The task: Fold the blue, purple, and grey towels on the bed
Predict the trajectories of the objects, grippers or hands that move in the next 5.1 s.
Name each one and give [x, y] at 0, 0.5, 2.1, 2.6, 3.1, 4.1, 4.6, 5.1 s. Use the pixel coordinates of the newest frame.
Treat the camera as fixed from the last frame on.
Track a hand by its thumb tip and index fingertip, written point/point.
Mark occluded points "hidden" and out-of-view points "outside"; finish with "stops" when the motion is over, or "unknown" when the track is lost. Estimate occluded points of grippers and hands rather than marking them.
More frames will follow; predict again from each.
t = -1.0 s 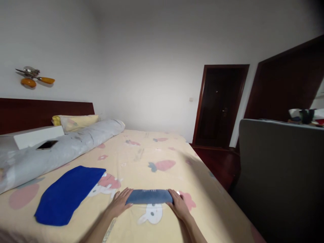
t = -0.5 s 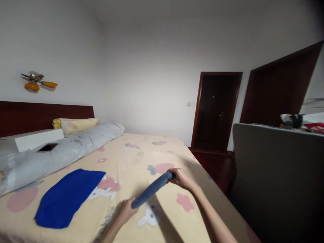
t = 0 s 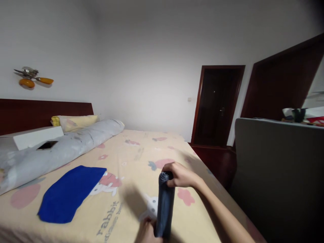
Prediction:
rolled grey-blue towel: [165, 205] [196, 170] hidden [218, 202] stops
bright blue towel: [71, 192] [71, 192] [71, 192] [74, 188] [121, 216] [157, 213] [140, 214] [146, 215]
left hand: outside/[162, 226] outside/[165, 224] [80, 207]/[77, 200] [79, 195]/[79, 197] [158, 214]/[159, 217] [141, 200]/[139, 205] [115, 192]/[118, 190] [96, 190]/[97, 192]
right hand: [169, 185]/[166, 179] [201, 153]/[195, 150] unknown

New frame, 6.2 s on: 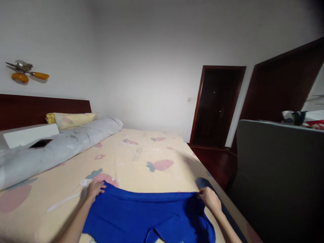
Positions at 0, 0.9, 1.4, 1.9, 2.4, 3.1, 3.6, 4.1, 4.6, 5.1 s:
bright blue towel: [149, 215] [148, 203] [149, 199] [148, 202] [148, 202] [148, 202] [148, 208] stops
left hand: [103, 181]/[105, 183] [109, 175]/[110, 170] [111, 176]/[110, 167] [147, 192]/[147, 183] [105, 189]/[105, 182] [115, 222]/[113, 206] [63, 236]/[67, 216] [117, 219]/[119, 204] [118, 214]/[114, 202] [101, 216]/[97, 203]
right hand: [200, 195]/[198, 195] [199, 183]/[198, 183] [197, 180]/[194, 181] [152, 191]/[153, 184] [187, 190]/[188, 186] [185, 234]/[185, 218] unknown

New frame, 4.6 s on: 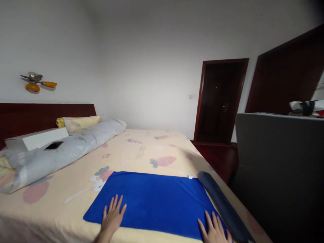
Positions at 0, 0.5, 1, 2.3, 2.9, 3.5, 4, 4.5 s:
left hand: [125, 205]/[121, 195] [110, 207]/[106, 196] [111, 206]/[112, 195] [141, 183]/[141, 175] [121, 190]/[118, 183] [117, 192]/[113, 185] [113, 189]/[111, 184] [151, 211]/[152, 198]

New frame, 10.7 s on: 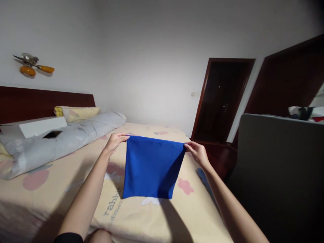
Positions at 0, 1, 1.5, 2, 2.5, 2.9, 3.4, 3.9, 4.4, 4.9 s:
bright blue towel: [152, 167] [153, 164] [155, 145] [154, 180] [153, 192] stops
left hand: [130, 137]/[130, 136] [134, 133]/[132, 135] [133, 138]/[133, 138] [127, 197]/[128, 196] [120, 220]/[122, 216] [147, 210]/[151, 197] [135, 209]/[135, 195] [150, 196]/[152, 186] [147, 189]/[149, 180] [140, 176]/[140, 170]

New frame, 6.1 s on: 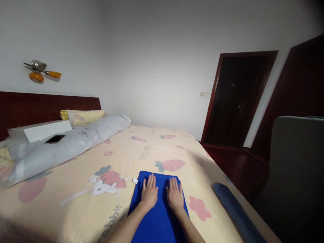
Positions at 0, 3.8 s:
left hand: [155, 188]/[155, 178] outside/[136, 221]

